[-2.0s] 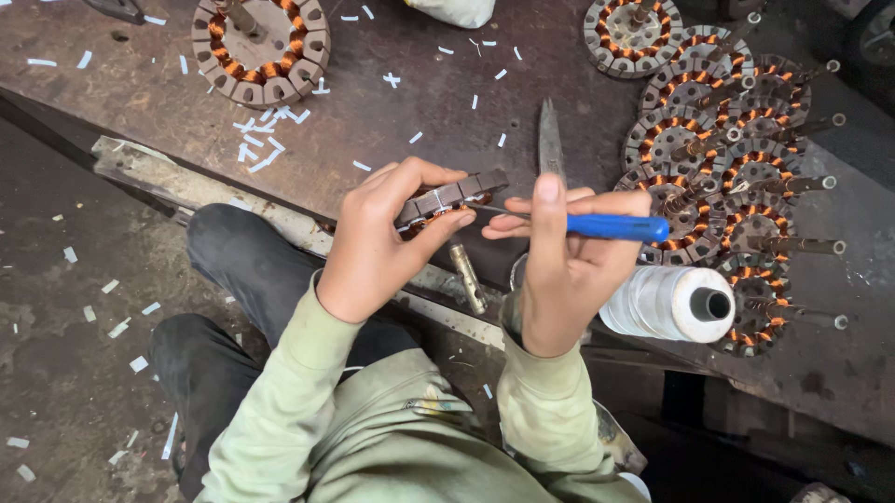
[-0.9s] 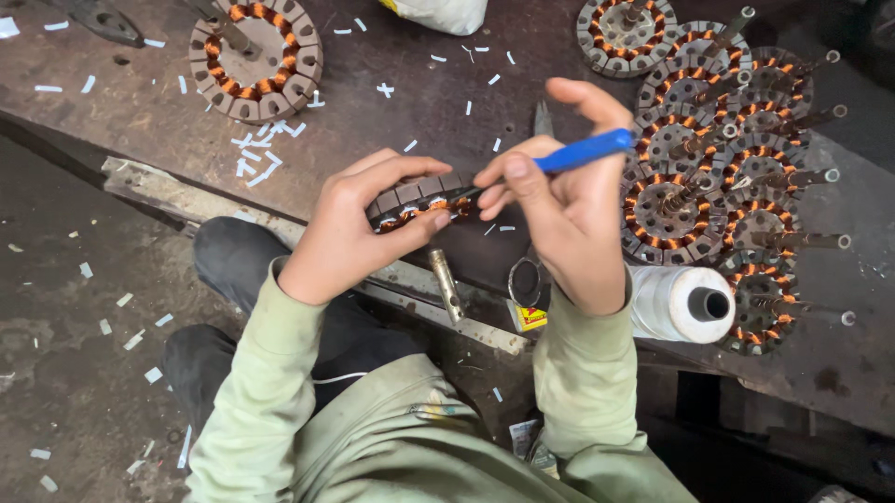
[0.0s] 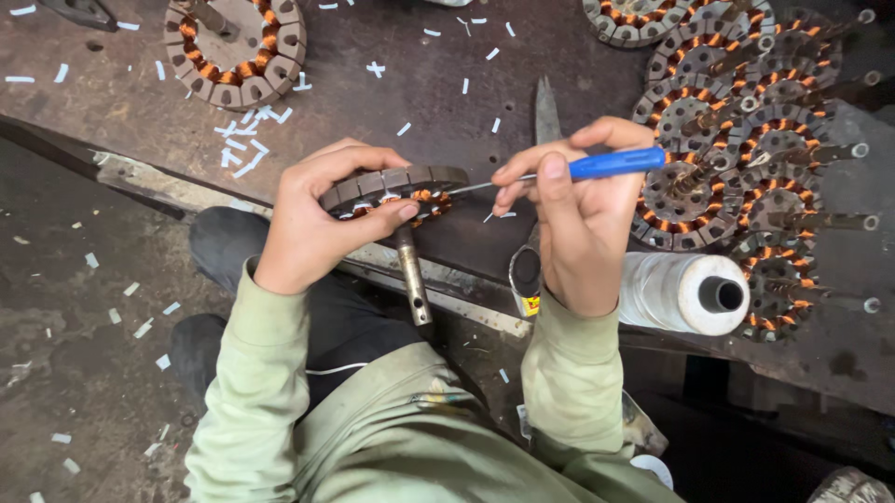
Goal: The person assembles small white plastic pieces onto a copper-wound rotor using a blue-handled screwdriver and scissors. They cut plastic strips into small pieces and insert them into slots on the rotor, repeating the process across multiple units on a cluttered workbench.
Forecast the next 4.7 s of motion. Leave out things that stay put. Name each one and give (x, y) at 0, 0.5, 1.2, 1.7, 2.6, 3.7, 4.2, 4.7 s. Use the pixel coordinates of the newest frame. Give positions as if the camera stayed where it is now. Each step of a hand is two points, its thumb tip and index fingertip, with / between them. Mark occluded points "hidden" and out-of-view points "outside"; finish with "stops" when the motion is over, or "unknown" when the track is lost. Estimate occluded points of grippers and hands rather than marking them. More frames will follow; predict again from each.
copper-wound rotor with shaft: (396, 190) (353, 202) (372, 200) (374, 196) (360, 193) (357, 190) (357, 184) (362, 197)
blue-handled screwdriver: (580, 169) (384, 199) (534, 187) (479, 196) (448, 218) (466, 203) (454, 211) (457, 215)
left hand: (408, 214)/(402, 171) (392, 216)/(386, 175) (371, 223)/(363, 181) (366, 230)/(359, 184) (347, 236)/(350, 185) (363, 222)/(339, 203) (367, 225)/(348, 210) (354, 231)/(352, 226)
right hand: (553, 159)/(582, 144) (389, 214)/(391, 182) (498, 196)/(500, 178) (445, 215)/(454, 190) (411, 219)/(429, 198) (433, 215)/(447, 200) (423, 212)/(438, 201) (425, 218)/(439, 206)

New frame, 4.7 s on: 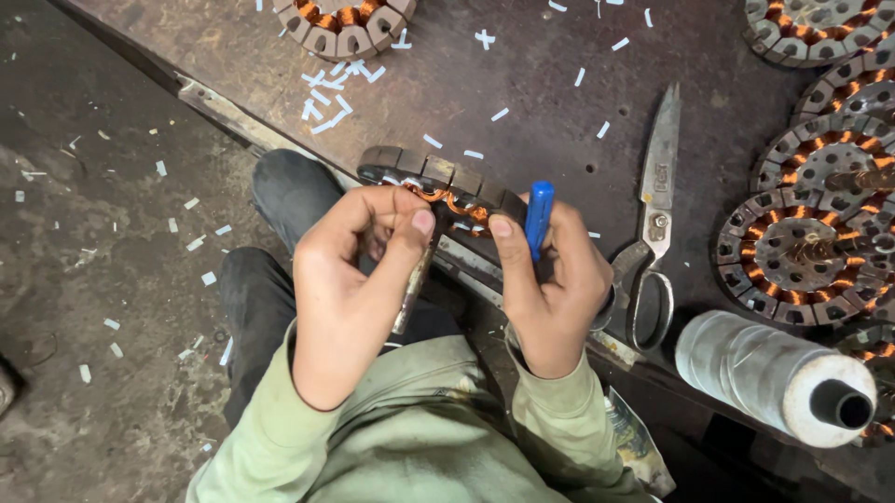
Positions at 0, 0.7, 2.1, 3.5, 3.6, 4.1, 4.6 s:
copper-wound rotor with shaft: (442, 186) (443, 188) (534, 103) (547, 71) stops
blue-handled screwdriver: (538, 224) (542, 224) (616, 134) (631, 129) stops
left hand: (423, 219)/(421, 211) (428, 234)/(414, 213) (498, 160)/(498, 142) outside outside (153, 60)/(168, 30) (470, 236)/(466, 222)
right hand: (503, 219)/(520, 208) (504, 219)/(522, 207) (589, 145)/(615, 118) (519, 296)/(518, 270) (523, 298)/(522, 273) (491, 285)/(493, 260) (490, 254)/(488, 233)

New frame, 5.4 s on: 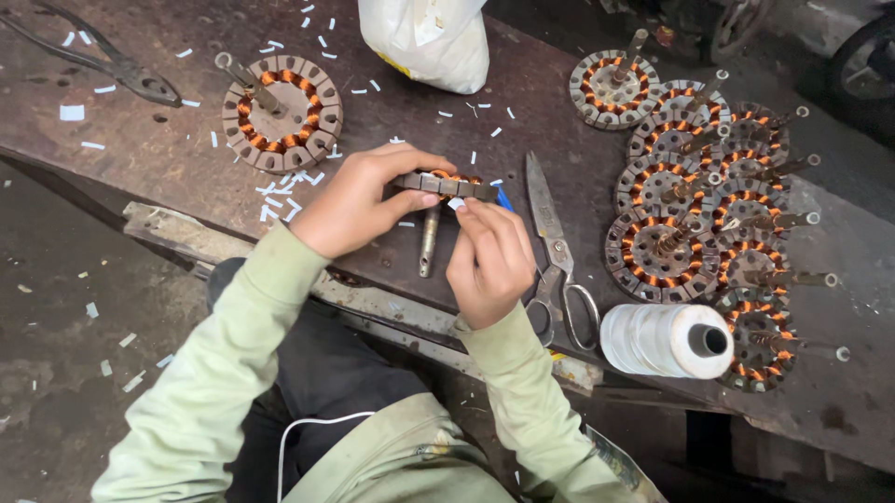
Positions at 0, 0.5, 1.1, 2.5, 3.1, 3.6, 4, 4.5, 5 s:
copper-wound rotor with shaft: (442, 184) (444, 188) (448, 185) (429, 196) (433, 197) (423, 186) (420, 190) (427, 191) (410, 185)
blue-handled screwdriver: (503, 200) (503, 200) (503, 200) (503, 200) (507, 221) (552, 230) (501, 211) (509, 227) (533, 222)
small white plastic piece: (456, 204) (452, 202) (449, 198) (439, 184) hidden hidden hidden hidden hidden
left hand: (432, 203)/(446, 169) (435, 204)/(442, 168) (437, 202)/(445, 170) (432, 205)/(427, 165) (443, 218)/(434, 174) (431, 214)/(432, 176) (434, 217)/(430, 181) (442, 213)/(436, 180) (429, 211)/(418, 183)
right hand: (471, 218)/(464, 207) (466, 216)/(459, 205) (451, 216)/(444, 202) (436, 204)/(458, 166) (499, 222)/(516, 220) (536, 229)/(586, 203) (479, 213)/(505, 200) (489, 228)/(516, 226) (524, 227)/(561, 223)

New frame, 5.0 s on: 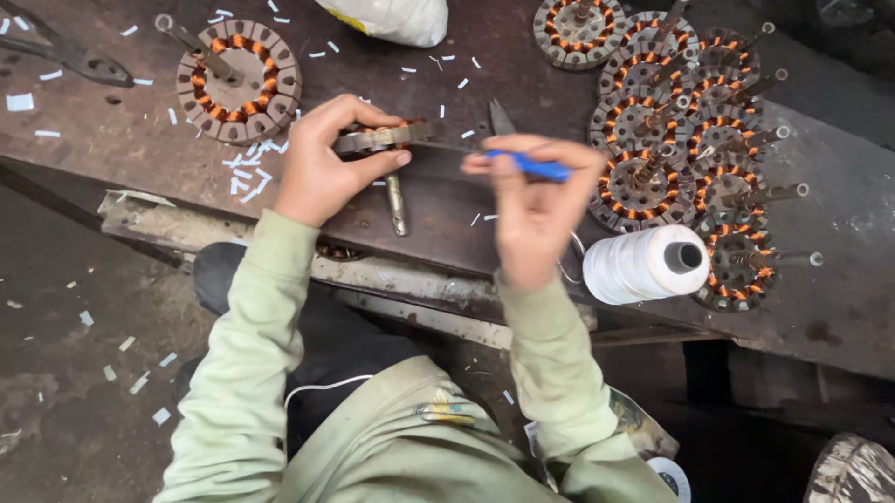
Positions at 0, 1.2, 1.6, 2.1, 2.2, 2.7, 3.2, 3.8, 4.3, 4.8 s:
copper-wound rotor with shaft: (383, 137) (396, 131) (395, 136) (402, 132) (398, 134) (393, 135) (412, 136) (388, 146) stops
blue-handled screwdriver: (510, 162) (509, 142) (493, 151) (411, 151) (397, 161) (511, 134) (487, 132) (469, 203) (471, 189) (469, 184)
square white plastic piece: (20, 102) (20, 102) (20, 102) (20, 102) (20, 102) (20, 102) (20, 102) (20, 102) (207, 175) (389, 246)
left hand: (404, 159)/(388, 130) (416, 143)/(409, 106) (413, 147)/(408, 109) (387, 152)/(407, 106) (408, 156)/(406, 111) (413, 152)/(400, 117) (426, 153)/(412, 124) (289, 126)/(284, 103) (45, 94)/(28, 84) (378, 251)/(376, 223)
right hand: (498, 160)/(534, 151) (486, 130)/(522, 123) (481, 139)/(515, 133) (383, 195)/(369, 163) (364, 191)/(355, 163) (507, 135)/(538, 113) (487, 128)/(509, 111) (489, 212)/(457, 182) (468, 221)/(460, 203) (398, 248)/(396, 229)

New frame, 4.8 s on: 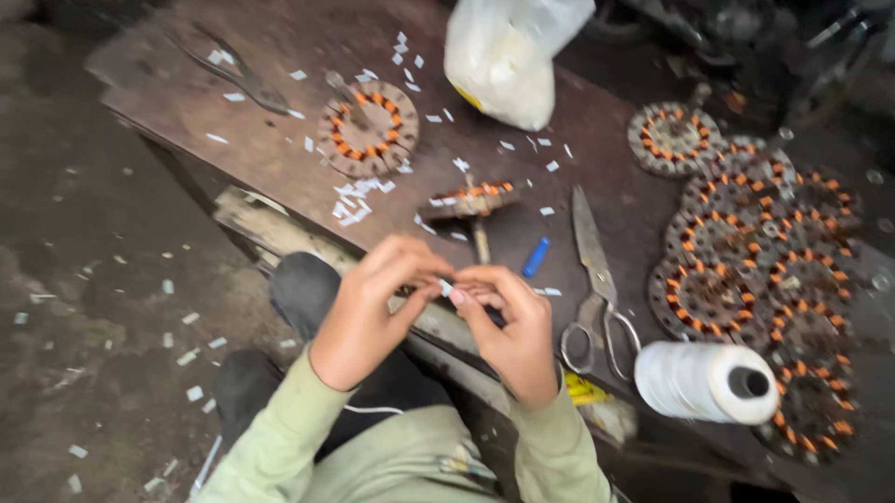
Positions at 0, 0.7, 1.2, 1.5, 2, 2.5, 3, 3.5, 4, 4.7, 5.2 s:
copper-wound rotor with shaft: (470, 203) (480, 193) (469, 187) (468, 188) (468, 188) (477, 188) (464, 189) (451, 193) (451, 186) (457, 196) (465, 198)
square white plastic piece: (445, 288) (510, 203) (494, 209) (485, 204) (483, 203) (493, 203) (469, 206) hidden hidden hidden hidden
left hand: (437, 289)/(444, 264) (481, 209)/(483, 176) (466, 208)/(471, 178) (469, 208)/(473, 179) (468, 208)/(475, 179) (477, 209)/(487, 180) (469, 209)/(459, 176) (448, 214)/(440, 179) (449, 206)/(449, 172) (438, 210)/(450, 182) (456, 212)/(457, 180)
right hand: (455, 291)/(457, 274) (519, 205)/(523, 197) (503, 217)/(509, 221) (500, 217)/(494, 204) (497, 227)/(487, 203) (497, 233)/(486, 208) (472, 217)/(504, 168) (458, 221)/(481, 177) (444, 224)/(490, 177) (431, 253)/(481, 181) (494, 239)/(541, 203)

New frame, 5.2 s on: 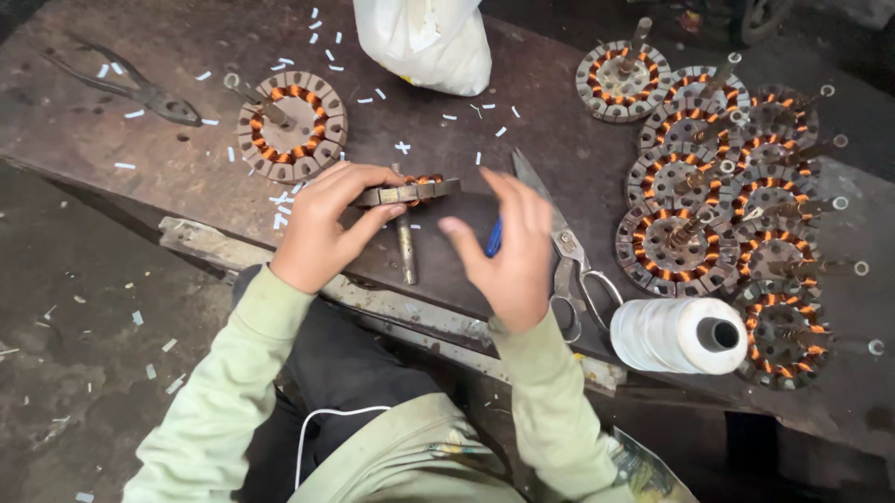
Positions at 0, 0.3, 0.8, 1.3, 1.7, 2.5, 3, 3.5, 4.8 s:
copper-wound rotor with shaft: (406, 191) (399, 189) (398, 190) (392, 192) (384, 188) (389, 190) (374, 192) stops
blue-handled screwdriver: (494, 239) (503, 221) (501, 207) (470, 202) (526, 190) (409, 216) (537, 228) (472, 206) (482, 216)
left hand: (399, 207)/(393, 174) (412, 224)/(402, 172) (410, 216)/(395, 176) (402, 211)/(385, 180) (400, 207)/(377, 179) (391, 216)/(392, 171) (383, 218)/(365, 174) (373, 225)/(343, 169) unknown
right hand: (448, 225)/(488, 179) (494, 221)/(514, 221) (511, 208)/(519, 188) (475, 186)/(482, 188) (545, 176)/(547, 180) (383, 223)/(408, 218) (524, 214)/(541, 216) (457, 234)/(460, 220) (449, 231)/(462, 216)

